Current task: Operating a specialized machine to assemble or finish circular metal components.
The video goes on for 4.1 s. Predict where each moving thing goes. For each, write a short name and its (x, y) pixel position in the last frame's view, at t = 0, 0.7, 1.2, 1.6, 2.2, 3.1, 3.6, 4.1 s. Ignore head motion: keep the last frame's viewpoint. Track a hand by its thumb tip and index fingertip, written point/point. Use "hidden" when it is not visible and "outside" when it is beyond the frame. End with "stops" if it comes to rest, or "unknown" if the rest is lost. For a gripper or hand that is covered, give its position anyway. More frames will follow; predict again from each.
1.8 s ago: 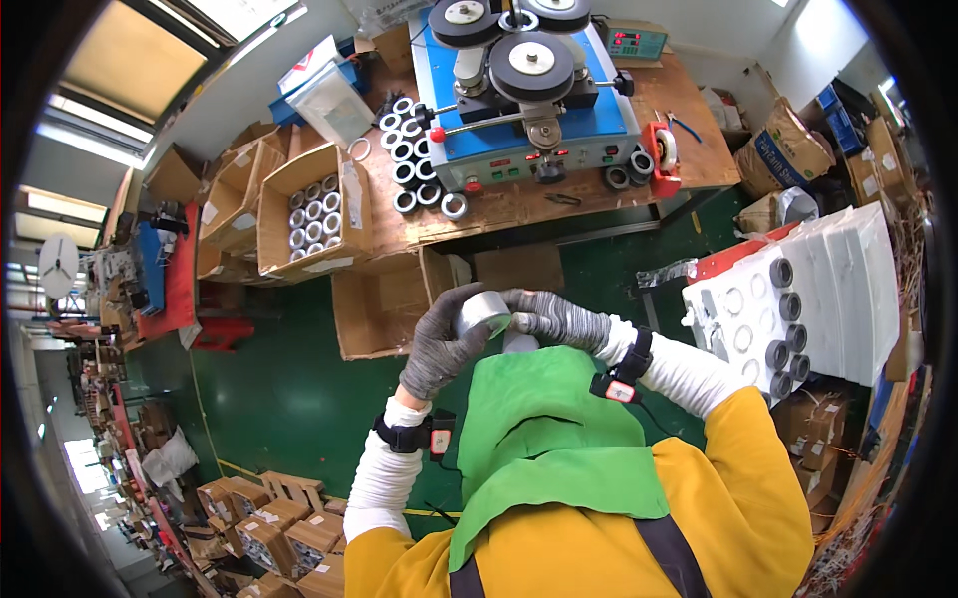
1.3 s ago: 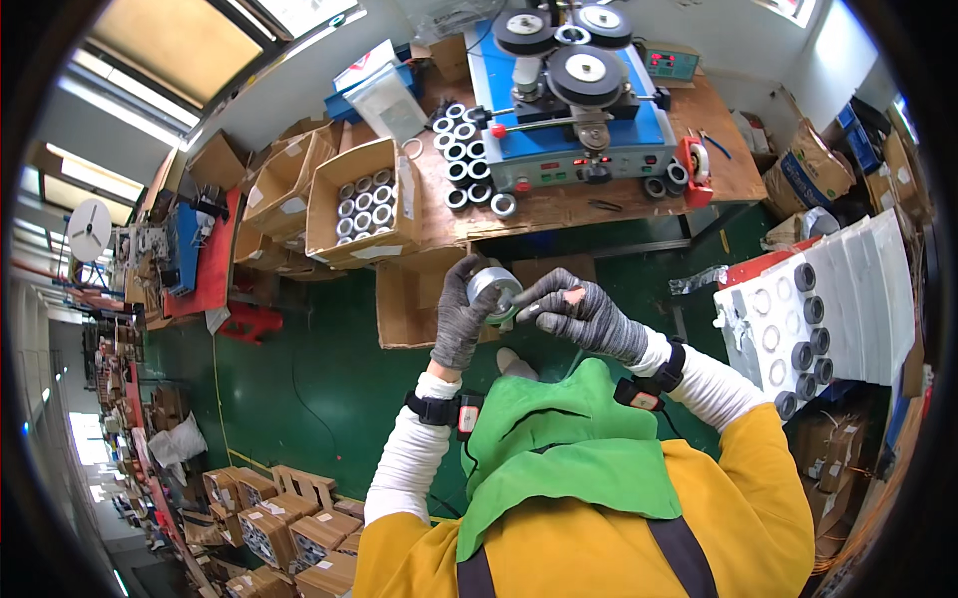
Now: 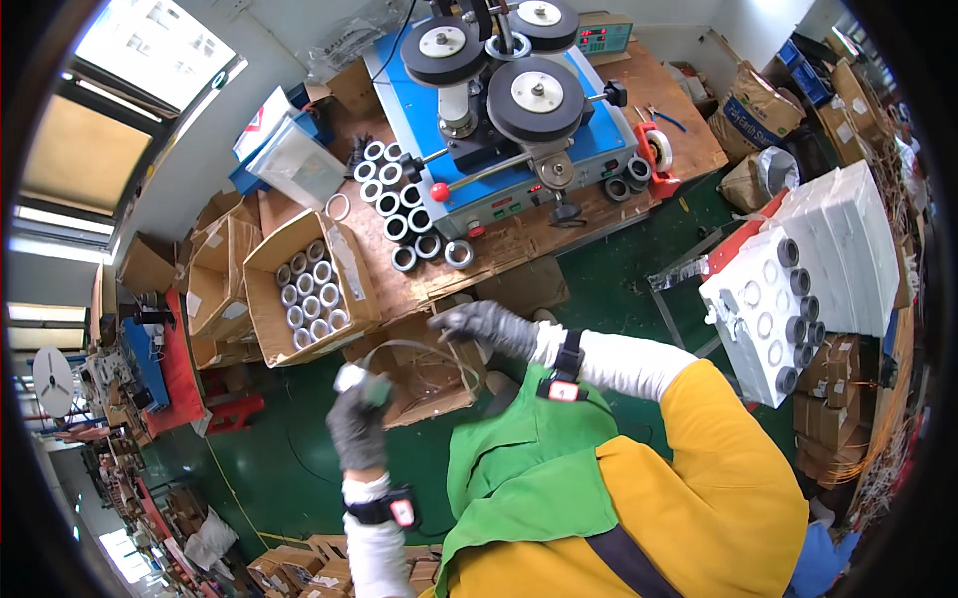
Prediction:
silver tape-wrapped ring core: (364, 384) (252, 521) (371, 405) (382, 411) (375, 436) (472, 342) (483, 329) (497, 316)
small black snips: (569, 223) (520, 263) (476, 299) (386, 410) (493, 307) (567, 221) stops
strip of clear film tape: (427, 350) (408, 368) (397, 378) (410, 367) (421, 375) hidden hidden hidden
left hand: (352, 393)/(356, 374) (244, 532)/(239, 515) (368, 408)/(364, 400) (382, 415)/(384, 407) (380, 442)/(374, 436) (478, 344)/(467, 334) (485, 324)/(474, 319) (499, 314)/(493, 309)
right hand: (456, 318)/(443, 324) (575, 236)/(576, 230) (490, 297)/(491, 303) (401, 394)/(407, 409) (503, 305)/(499, 306) (643, 207)/(643, 201) (655, 186)/(665, 178) (668, 202)/(665, 206)

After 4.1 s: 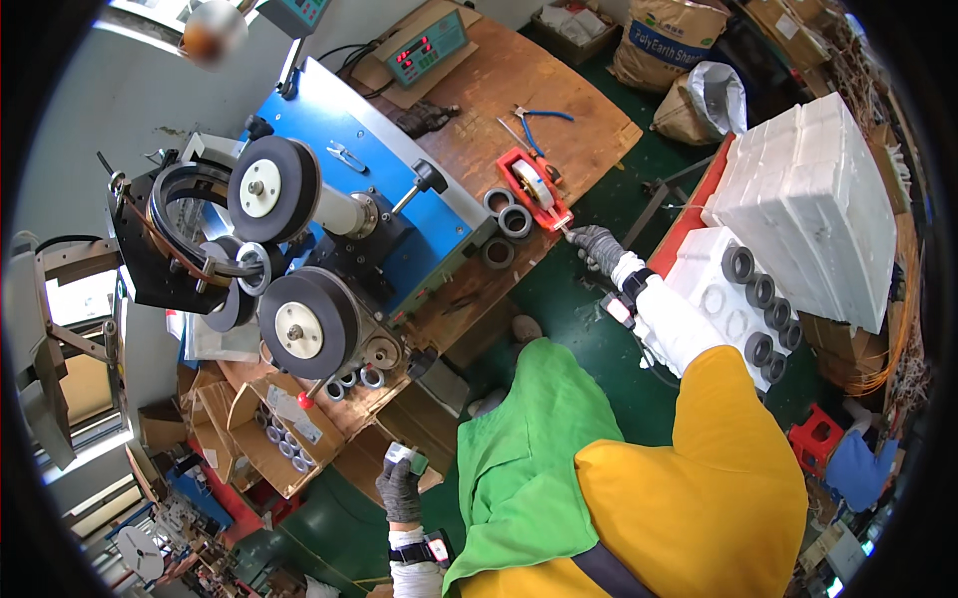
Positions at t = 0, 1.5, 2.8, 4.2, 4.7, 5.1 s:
silver tape-wrapped ring core: (406, 459) (435, 403) (454, 409) (409, 420) (409, 428) (417, 421)
left hand: (403, 463)/(403, 449) (435, 426)/(437, 417) (425, 472)/(423, 451) (419, 435)/(409, 415) (416, 436)/(408, 423) (423, 431)/(415, 415)
right hand: (570, 236)/(569, 237) (469, 427)/(473, 418) (430, 431)/(419, 400) (552, 235)/(550, 221) (558, 212)/(568, 201) (563, 225)/(576, 221)

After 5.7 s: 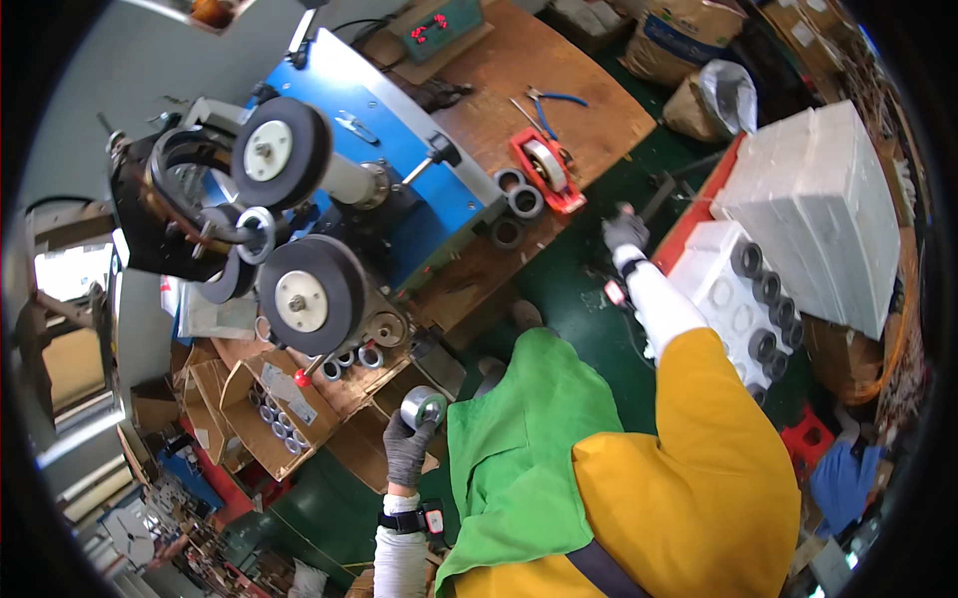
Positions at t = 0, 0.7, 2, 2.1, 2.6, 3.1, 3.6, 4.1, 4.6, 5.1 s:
silver tape-wrapped ring core: (424, 408) (469, 388) (247, 394) stops
silver tape-wrapped ring core: (370, 356) (370, 356) (370, 356) (370, 356) (391, 341) (399, 424) (416, 428) (413, 445) (428, 433) (430, 430)
left hand: (431, 418)/(420, 402) (458, 417)/(449, 395) (244, 399)/(243, 389) (275, 403)/(277, 395) (401, 353)/(397, 342) (394, 436)/(406, 423) (409, 435)/(423, 415) (401, 447)/(422, 427) (418, 439)/(435, 416) (430, 440)/(432, 417)
right hand: (603, 223)/(616, 207) (469, 404)/(459, 375) (510, 369)/(522, 360) (517, 363)/(528, 359) (581, 339)/(587, 335) (582, 251)/(585, 251) (583, 204)/(586, 199) (569, 190)/(578, 176) (577, 211)/(594, 194) (578, 214)/(594, 194)

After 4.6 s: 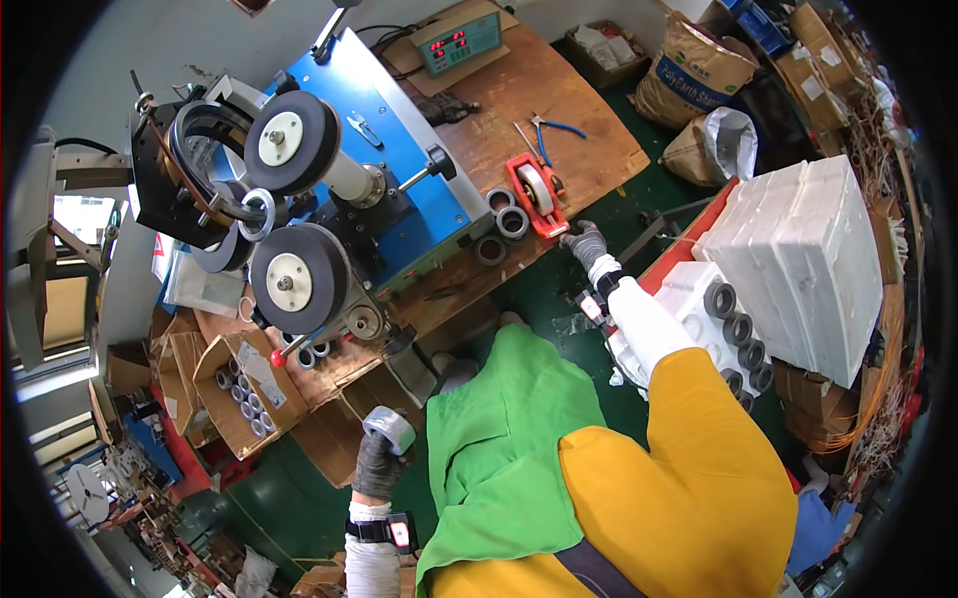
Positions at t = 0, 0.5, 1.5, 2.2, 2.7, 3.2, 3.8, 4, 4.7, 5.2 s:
silver tape-wrapped ring core: (389, 429) (392, 427) (424, 412) (301, 439) (241, 406) (233, 392) stops
left hand: (378, 433)/(398, 415) (390, 437)/(396, 416) (435, 402)/(447, 403) (311, 435)/(320, 427) (245, 402)/(250, 398) (259, 385)/(264, 385) (366, 340)/(371, 331) (339, 380)/(345, 367) (363, 408)/(366, 407) (361, 428)/(366, 428)
right hand: (559, 238)/(579, 223) (560, 241)/(579, 224) (444, 418)/(423, 391) (513, 311)/(519, 306) (543, 355)/(547, 355) (558, 399)/(566, 400) (566, 427)/(573, 429) (577, 419)/(581, 413) (574, 426)/(576, 427) (567, 393)/(566, 398)

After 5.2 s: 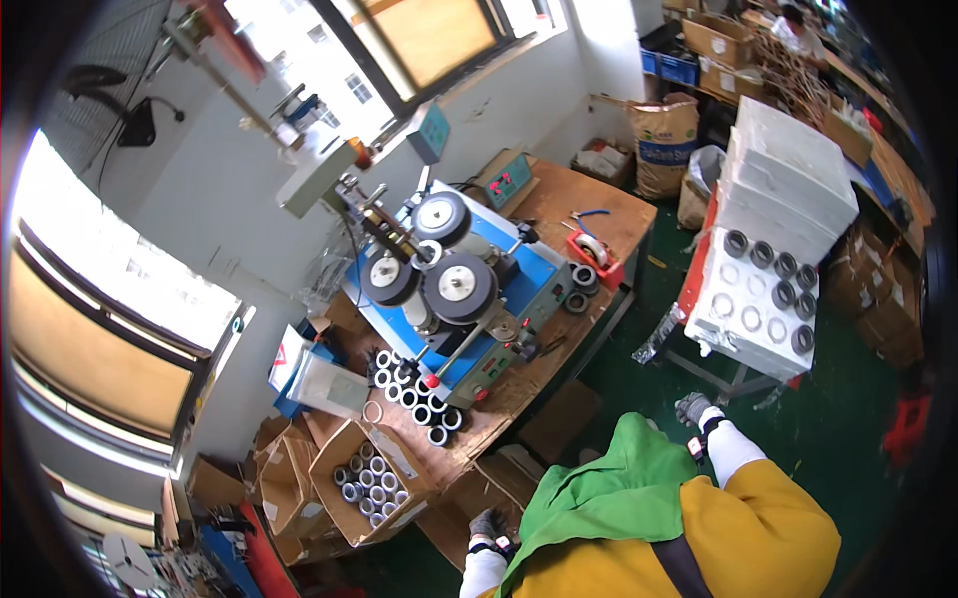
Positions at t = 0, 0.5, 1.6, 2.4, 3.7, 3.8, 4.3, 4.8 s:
left hand: (494, 508)/(498, 509) (502, 513)/(506, 512) (513, 479)/(512, 479) (507, 523)/(506, 526) (700, 249)/(693, 256) (690, 255)/(685, 263) (556, 388)/(556, 393) (457, 534)/(463, 538)
right hand: (676, 402)/(678, 408) (664, 371)/(667, 376) (731, 325)/(726, 312) (731, 314)/(731, 297) (739, 320)/(736, 304) (739, 320)/(736, 304) (749, 310)/(742, 295) (713, 323)/(705, 317)

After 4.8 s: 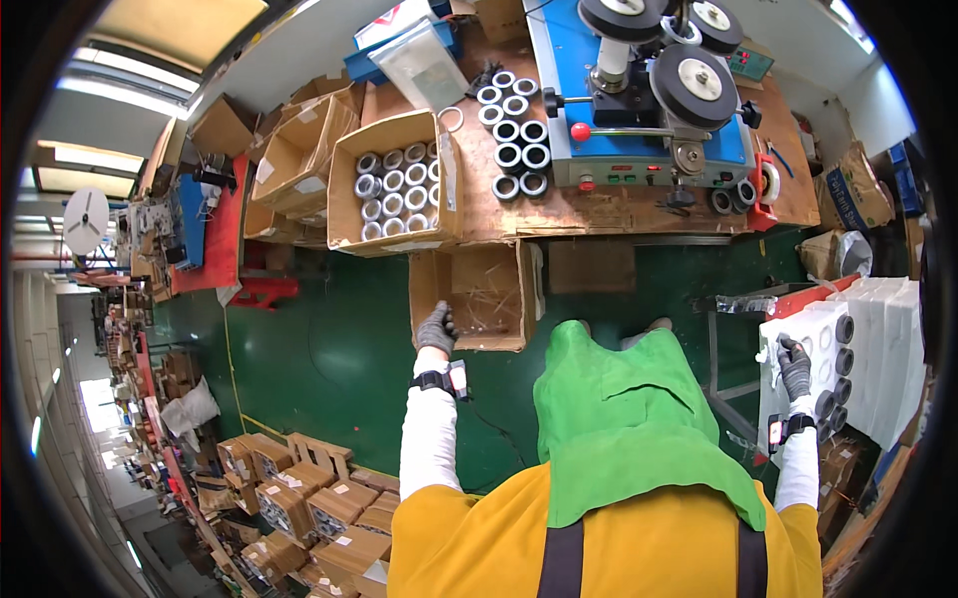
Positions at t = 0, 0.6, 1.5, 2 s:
left hand: (445, 300)/(448, 307) (431, 290)/(437, 308) (424, 280)/(432, 283) (441, 275)/(448, 278)
right hand: (783, 353)/(784, 342) (774, 394)/(772, 387) (750, 391)/(750, 387) (834, 345)/(841, 359)

